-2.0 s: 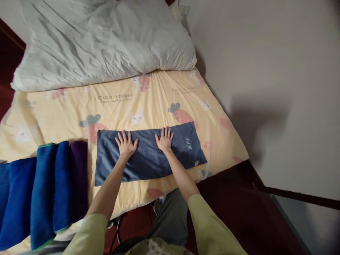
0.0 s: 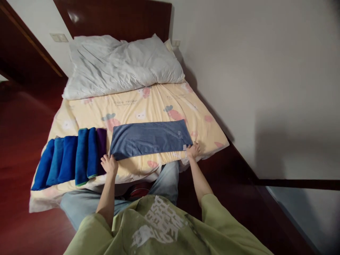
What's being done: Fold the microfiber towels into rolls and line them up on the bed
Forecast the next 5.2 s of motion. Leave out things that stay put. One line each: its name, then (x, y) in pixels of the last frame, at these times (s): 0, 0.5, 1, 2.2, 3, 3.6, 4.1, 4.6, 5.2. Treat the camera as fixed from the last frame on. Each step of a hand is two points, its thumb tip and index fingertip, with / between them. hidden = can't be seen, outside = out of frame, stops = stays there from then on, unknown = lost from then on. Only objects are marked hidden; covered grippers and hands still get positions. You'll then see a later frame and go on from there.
left hand: (115, 158)/(115, 155) (133, 153)/(126, 147) (131, 147)/(125, 142) (123, 134)/(119, 129) (123, 127)/(121, 123) (144, 128)/(145, 127) (152, 124)/(153, 124) (152, 122)/(153, 122) (150, 114)/(153, 114)
right hand: (189, 145)/(191, 142) (168, 145)/(171, 139) (172, 139)/(174, 134) (179, 132)/(182, 128) (181, 135)/(184, 131) (154, 159)/(154, 159) (153, 154)/(154, 153) (154, 151)/(155, 152) (159, 150)/(159, 150)

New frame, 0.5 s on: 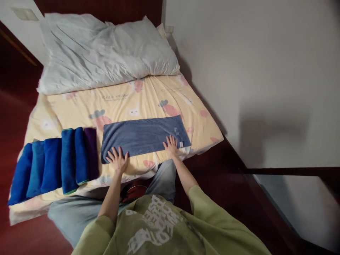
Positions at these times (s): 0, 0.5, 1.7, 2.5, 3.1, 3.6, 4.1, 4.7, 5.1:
left hand: (128, 153)/(120, 147) (125, 148)/(117, 142) (115, 133)/(110, 128) (115, 126)/(112, 121) (138, 127)/(139, 125) (146, 122)/(147, 121) (147, 120)/(147, 119) (144, 110)/(147, 110) (135, 100)/(136, 100)
right hand: (164, 143)/(167, 137) (168, 137)/(170, 131) (175, 129)/(178, 125) (177, 132)/(180, 127) (150, 159)/(150, 159) (149, 154)/(150, 153) (150, 150)/(151, 151) (155, 150)/(155, 149) (166, 143)/(167, 140)

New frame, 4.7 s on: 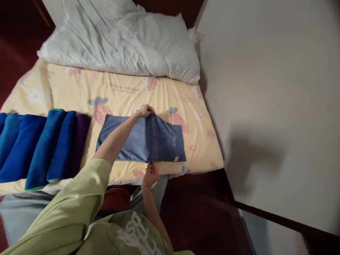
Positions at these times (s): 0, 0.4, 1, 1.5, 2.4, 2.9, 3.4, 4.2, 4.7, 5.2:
gray-blue microfiber towel: (144, 139) (142, 139) (149, 135) (144, 149) (145, 150) (118, 111) (135, 138) (136, 145) (134, 152) (134, 153)
left hand: (152, 113)/(154, 113) (147, 100)/(148, 100) (92, 82)/(90, 79) (82, 95)/(84, 85) (100, 89)/(97, 89) (126, 49)/(123, 55) (163, 163)/(161, 168) (109, 163)/(108, 165) unknown
right hand: (151, 162)/(151, 159) (167, 160)/(168, 156) (213, 135)/(212, 127) (208, 144)/(212, 133) (207, 160)/(205, 154) (115, 160)/(126, 159) unknown

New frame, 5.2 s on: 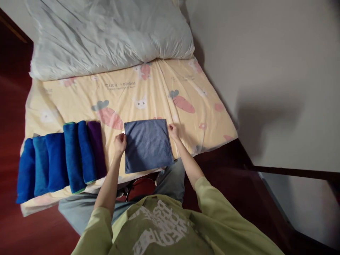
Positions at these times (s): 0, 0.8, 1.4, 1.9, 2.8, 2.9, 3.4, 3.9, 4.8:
left hand: (125, 136)/(125, 136) (131, 124)/(129, 126) (126, 120)/(124, 121) (141, 136)/(136, 128) (133, 173)/(136, 163) (131, 172)/(136, 163) (128, 171)/(133, 165) (128, 165)/(128, 164) (125, 162)/(126, 163)
right hand: (169, 127)/(167, 126) (165, 118)/(166, 120) (161, 115)/(162, 113) (157, 133)/(160, 125) (172, 162)/(166, 156) (173, 162)/(166, 157) (174, 160)/(168, 156) (173, 153)/(171, 152) (172, 150)/(171, 152)

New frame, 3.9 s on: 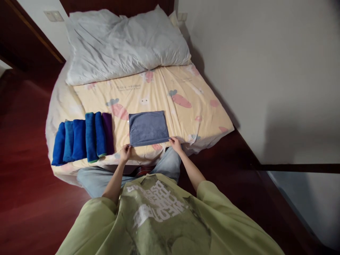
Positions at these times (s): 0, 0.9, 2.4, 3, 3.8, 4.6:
left hand: (131, 146)/(132, 146) (129, 144)/(130, 145) (130, 144)/(130, 145) (130, 145)/(132, 144) (133, 148)/(135, 143) (131, 155)/(135, 150)
right hand: (170, 139)/(168, 139) (169, 137)/(169, 139) (168, 138)/(168, 139) (170, 142)/(166, 140) (167, 142)/(165, 138) (170, 146)/(166, 144)

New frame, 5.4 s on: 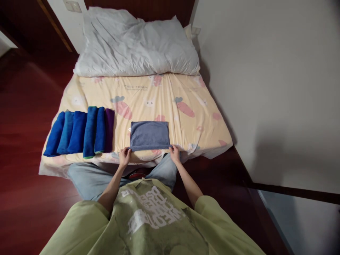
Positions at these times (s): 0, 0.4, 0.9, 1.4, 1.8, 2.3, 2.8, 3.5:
gray-blue microfiber towel: (150, 135) (150, 138) stops
left hand: (130, 149)/(130, 148) (130, 149)/(129, 149) (130, 150)/(129, 150) (131, 150)/(130, 149) (132, 155)/(136, 150) (132, 156)/(135, 151) (129, 159)/(133, 153) (130, 149)/(129, 150)

